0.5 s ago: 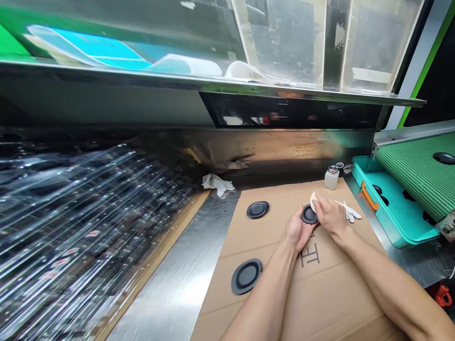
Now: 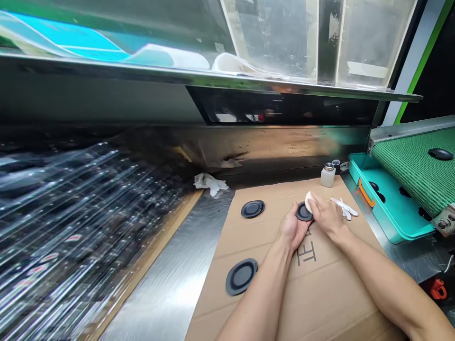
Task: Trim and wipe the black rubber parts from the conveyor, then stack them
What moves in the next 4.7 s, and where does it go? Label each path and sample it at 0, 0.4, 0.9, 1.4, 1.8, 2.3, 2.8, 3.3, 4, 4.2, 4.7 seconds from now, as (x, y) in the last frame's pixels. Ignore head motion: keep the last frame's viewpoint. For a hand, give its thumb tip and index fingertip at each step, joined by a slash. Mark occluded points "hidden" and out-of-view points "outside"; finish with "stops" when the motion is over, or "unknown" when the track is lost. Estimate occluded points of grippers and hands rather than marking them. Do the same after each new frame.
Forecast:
black rubber disc: (304, 211) (298, 212) (290, 208) (304, 211) (306, 217) (307, 213) (304, 207) (302, 213) (292, 206) (288, 206) (295, 210)
cream half-round sponge: (309, 201) (319, 201) (318, 219) (318, 219) (318, 219) (318, 219) (318, 219) (319, 219) (321, 219) (315, 212) (302, 208)
small white wiping cloth: (345, 207) (345, 207) (334, 203) (312, 209) (310, 205) (318, 200) (309, 218) (318, 208) (335, 208) stops
left hand: (296, 204)/(308, 200) (288, 204)/(300, 199) (281, 206)/(290, 197) (297, 204)/(306, 197) (303, 205)/(311, 202) (301, 205)/(310, 200) (298, 205)/(309, 200) (293, 206)/(306, 202) (283, 204)/(290, 198) (277, 203)/(287, 199) (293, 206)/(303, 199)
right hand: (307, 209)/(307, 200) (320, 200)/(320, 193) (335, 206)/(334, 204) (308, 214)/(305, 213) (309, 207)/(309, 207) (312, 205)/(313, 207) (303, 214)/(303, 215) (314, 210)/(314, 211) (322, 208)/(324, 200) (312, 220)/(310, 212) (301, 219)/(298, 211)

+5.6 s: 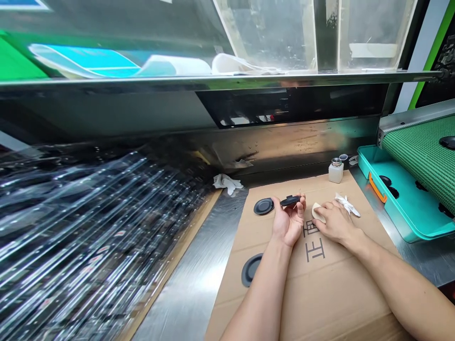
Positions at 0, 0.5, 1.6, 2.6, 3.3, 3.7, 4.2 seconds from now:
black rubber disc: (290, 201) (303, 205) (317, 219) (318, 219) (321, 219) (301, 209) (301, 208)
cream half-round sponge: (317, 211) (326, 217) (326, 217) (326, 217) (326, 217) (326, 217) (338, 218)
small white wiping cloth: (347, 205) (335, 198) (319, 213) hidden hidden (344, 197) hidden
left hand: (276, 197)/(296, 192) (291, 194)/(304, 192) (314, 202)/(324, 222) (315, 203)/(325, 221) (318, 205)/(326, 225) (297, 204)/(309, 202) (293, 203)/(305, 201)
right hand: (315, 220)/(317, 217) (339, 199)/(337, 200) (323, 210)/(323, 214) (321, 210)/(322, 213) (324, 210)/(322, 213) (341, 197)/(340, 196) (341, 227)/(336, 217)

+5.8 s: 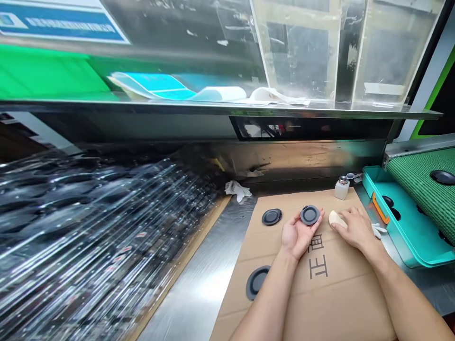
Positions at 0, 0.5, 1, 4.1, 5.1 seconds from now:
black rubber disc: (309, 215) (317, 216) (321, 217) hidden (258, 272)
black rubber disc: (443, 177) (443, 177) (443, 177) (374, 192) (329, 230)
cream half-round sponge: (336, 220) (339, 221) (338, 223) hidden (344, 251)
small white wiping cloth: (378, 229) (356, 230) hidden (383, 232) (352, 189)
left hand: (301, 211)/(311, 205) (328, 221)/(309, 199) (331, 224)/(313, 199) (386, 193)/(375, 184) (326, 215)/(332, 217)
right hand: (336, 222)/(339, 214) (352, 215)/(350, 211) (333, 225)/(334, 216) unknown

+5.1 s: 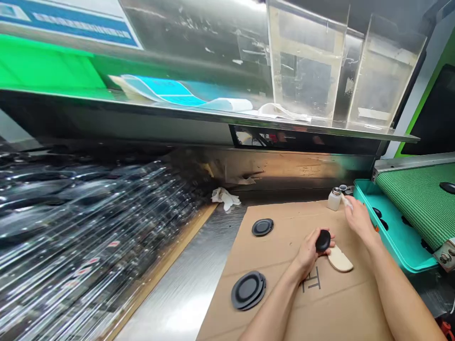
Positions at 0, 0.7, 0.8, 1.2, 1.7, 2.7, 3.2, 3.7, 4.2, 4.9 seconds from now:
black rubber disc: (323, 241) (313, 232) (310, 230) (315, 231) (314, 232) (310, 231) (312, 232) (311, 232) (312, 231) (317, 238)
small white wiping cloth: (346, 200) (335, 190) (335, 186) (317, 222) (318, 219) (313, 234) (317, 239) (317, 240) (324, 233) (326, 226)
left hand: (320, 225)/(326, 228) (307, 223)/(314, 220) (305, 222)/(313, 220) (310, 221)/(318, 221) (309, 223)/(319, 222) (309, 224)/(318, 224) (307, 224)/(317, 223) (306, 225)/(317, 221) (305, 224)/(316, 220) (315, 221)/(324, 225)
right hand: (348, 206)/(343, 197) (344, 191)/(338, 189) (343, 191)/(337, 188) (321, 226)/(315, 222) (315, 230)/(311, 225) (315, 233)/(312, 231) (315, 240)/(313, 238) (316, 239)/(314, 239) (318, 239)/(317, 239) (322, 229)/(318, 227)

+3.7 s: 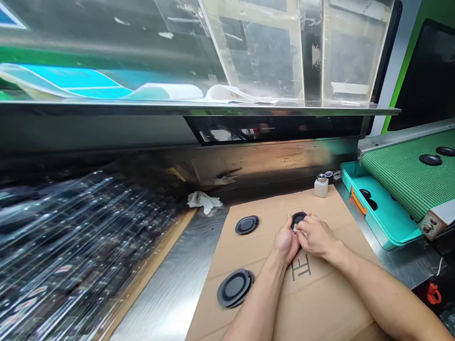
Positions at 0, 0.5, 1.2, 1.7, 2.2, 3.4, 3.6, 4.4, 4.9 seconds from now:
small white wiping cloth: (298, 228) (305, 221) (303, 214) (314, 217) (304, 221) (297, 224) (307, 215) (310, 214) (302, 226)
right hand: (304, 226)/(302, 227) (306, 226)/(305, 227) (308, 216)/(304, 215) (315, 219)/(314, 220) (306, 226)/(304, 226) (306, 223)/(304, 228) (308, 222)/(306, 225) (311, 217)/(311, 220) (304, 229)/(303, 234)

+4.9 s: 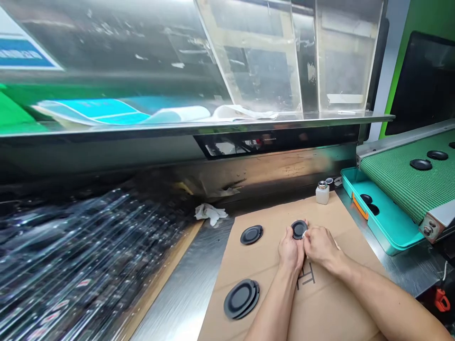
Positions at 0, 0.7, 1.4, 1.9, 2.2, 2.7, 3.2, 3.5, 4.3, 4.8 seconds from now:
cream half-round sponge: (333, 253) (334, 250) (313, 225) (311, 238) (305, 218) (306, 220) (307, 218) (314, 234) hidden hidden
small white wiping cloth: (305, 234) (326, 224) (331, 220) (335, 218) (335, 218) (335, 218) (335, 218) (327, 220) (302, 227) (305, 223)
left hand: (292, 227)/(299, 220) (284, 221)/(291, 212) (288, 221)/(295, 212) (297, 223)/(308, 218) (299, 224)/(309, 219) (299, 224)/(309, 217) (296, 224)/(306, 218) (279, 225)/(293, 217) (297, 223)/(306, 212) (296, 224)/(304, 215)
right hand: (307, 237)/(306, 242) (326, 250)/(330, 234) (312, 233)/(308, 219) (308, 234)/(304, 232) (305, 223)/(308, 217) (305, 223)/(309, 214) (306, 222)/(310, 213) (316, 218)/(319, 223) (305, 228)/(306, 225) (305, 231)/(304, 233)

